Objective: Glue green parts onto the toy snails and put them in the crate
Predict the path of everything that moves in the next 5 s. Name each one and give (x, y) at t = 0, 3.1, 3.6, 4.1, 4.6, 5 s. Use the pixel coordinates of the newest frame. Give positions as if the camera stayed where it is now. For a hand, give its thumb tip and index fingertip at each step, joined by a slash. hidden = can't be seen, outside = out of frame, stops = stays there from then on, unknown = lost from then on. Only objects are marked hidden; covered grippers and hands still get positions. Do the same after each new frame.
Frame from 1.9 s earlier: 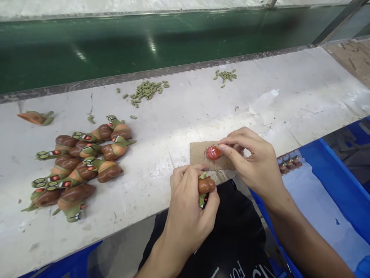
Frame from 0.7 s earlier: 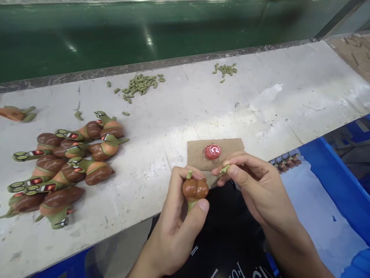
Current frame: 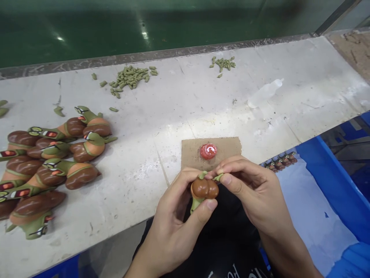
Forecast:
brown and green toy snail: (88, 148) hidden (158, 178) (159, 176) (154, 181) (145, 183)
left hand: (212, 195)/(216, 184) (94, 158)/(93, 146) (129, 197)/(164, 170) (154, 190)/(154, 170) (154, 184)/(157, 170) (150, 176)/(147, 166)
right hand: (219, 176)/(219, 178) (226, 126)/(210, 126) (141, 91)/(123, 93) (157, 101)/(141, 96) (134, 107)/(135, 107) (147, 107)/(143, 113)

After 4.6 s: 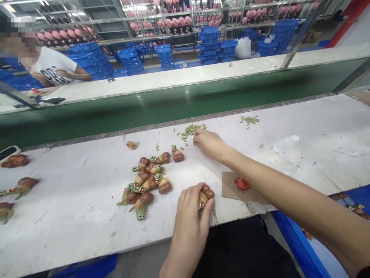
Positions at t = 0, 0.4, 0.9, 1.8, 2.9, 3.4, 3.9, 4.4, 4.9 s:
brown and green toy snail: (205, 195) (203, 194) (206, 196) (235, 210) (238, 202) (236, 201) (240, 206) (241, 209) (236, 207)
small green snail part: hidden hidden hidden (259, 193) (248, 178) (255, 190) (248, 194) (247, 197) (240, 194)
left hand: (207, 197)/(208, 188) (209, 188)/(205, 183) (204, 179)/(204, 180) (244, 206)/(244, 204) (248, 201)/(242, 193) (241, 200)/(240, 193) (246, 207)/(247, 199) (250, 212)/(252, 202) (237, 207)/(238, 198)
right hand: (193, 145)/(193, 145) (202, 145)/(198, 149) (207, 161)/(203, 166) (258, 191)/(256, 191) (252, 178)/(249, 184) (254, 187)/(255, 186) (248, 192)/(248, 190) (248, 196)/(246, 196) (259, 139)/(246, 135)

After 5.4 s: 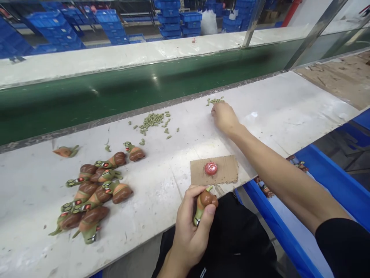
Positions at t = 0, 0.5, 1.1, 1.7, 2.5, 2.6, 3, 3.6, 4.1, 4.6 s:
brown and green toy snail: (205, 204) (194, 202) (197, 195) (194, 196) (195, 191) (195, 190) (200, 191) (202, 191) (204, 195) (230, 215)
small green snail part: (209, 188) (195, 183) (198, 179) (196, 179) (196, 177) (195, 176) (201, 176) (203, 178) (206, 182) (229, 205)
small green snail part: hidden (212, 198) (217, 194) (216, 184) (214, 166) (215, 167) (218, 170) (214, 182) (213, 187) (240, 209)
left hand: (206, 203)/(206, 192) (208, 195)/(196, 185) (213, 192)/(202, 185) (208, 191)/(198, 184) (203, 189)/(200, 188) (202, 189)/(199, 189) (210, 190)/(209, 191) (214, 192)/(213, 190) (214, 197)/(215, 191) (236, 221)/(231, 212)
right hand: (215, 113)/(208, 116) (214, 196)/(207, 199) (214, 198)/(215, 194) (218, 181)/(214, 180) (220, 166)/(213, 171) (220, 166)/(213, 171) (219, 168)/(216, 169) (215, 180)/(214, 179) (216, 187)/(211, 189) (240, 210)/(236, 205)

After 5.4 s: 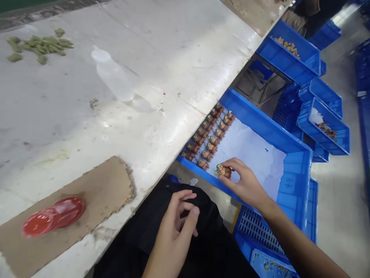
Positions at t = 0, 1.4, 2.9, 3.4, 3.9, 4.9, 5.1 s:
brown and green toy snail: (224, 171) (217, 176) (217, 176) (217, 176) hidden hidden hidden
left hand: (195, 203)/(193, 194) (193, 181)/(192, 183) (194, 178)/(198, 183) (203, 221)/(201, 212) unknown
right hand: (219, 178)/(216, 172) (221, 126)/(223, 125) (229, 114)/(233, 114) unknown

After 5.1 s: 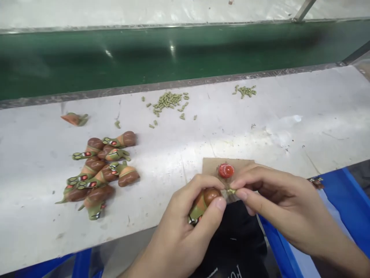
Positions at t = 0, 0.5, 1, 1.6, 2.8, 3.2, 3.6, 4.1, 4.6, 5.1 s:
brown and green toy snail: (204, 203) (212, 223) (222, 214) (219, 202) (224, 202) (226, 203) (221, 198) (218, 200) (202, 197) (217, 200)
small green snail part: (231, 191) (230, 214) (230, 169) (233, 171) (233, 189) (232, 192) (225, 184) (223, 185) (207, 179) (218, 182)
small green snail part: hidden hidden hidden hidden hidden hidden hidden hidden (238, 131) (242, 184)
left hand: (218, 196)/(224, 198) (227, 212)/(237, 229) (223, 215)/(229, 202) (221, 203)/(225, 193) (232, 204)/(235, 193) (232, 206)/(235, 194) (220, 197)/(224, 188) (219, 195)/(220, 193) (211, 195)/(209, 187) (227, 201)/(225, 195)
right hand: (233, 191)/(230, 196) (233, 212)/(229, 219) (237, 169)/(228, 172) (239, 172)/(231, 176) (234, 187)/(234, 188) (232, 188)/(231, 193) (241, 165)/(235, 157) (239, 95)/(227, 95) (237, 124)/(231, 125) (242, 182)/(239, 182)

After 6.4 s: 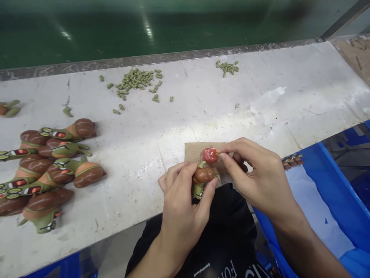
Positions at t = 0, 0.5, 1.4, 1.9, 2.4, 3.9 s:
brown and green toy snail: (202, 178) (196, 190) (197, 192) (200, 197) (239, 219) hidden
small green snail part: (202, 164) (198, 173) (202, 176) (205, 185) hidden hidden
small green snail part: (219, 154) (220, 171) (209, 179) (213, 186) hidden hidden
left hand: (207, 177)/(206, 168) (210, 191)/(205, 180) (208, 193)/(205, 186) (207, 198)/(210, 188) unknown
right hand: (223, 155)/(214, 157) (219, 167)/(218, 170) (211, 176)/(205, 180) (216, 185)/(209, 186) (242, 227)/(230, 219) (295, 158)/(286, 138)

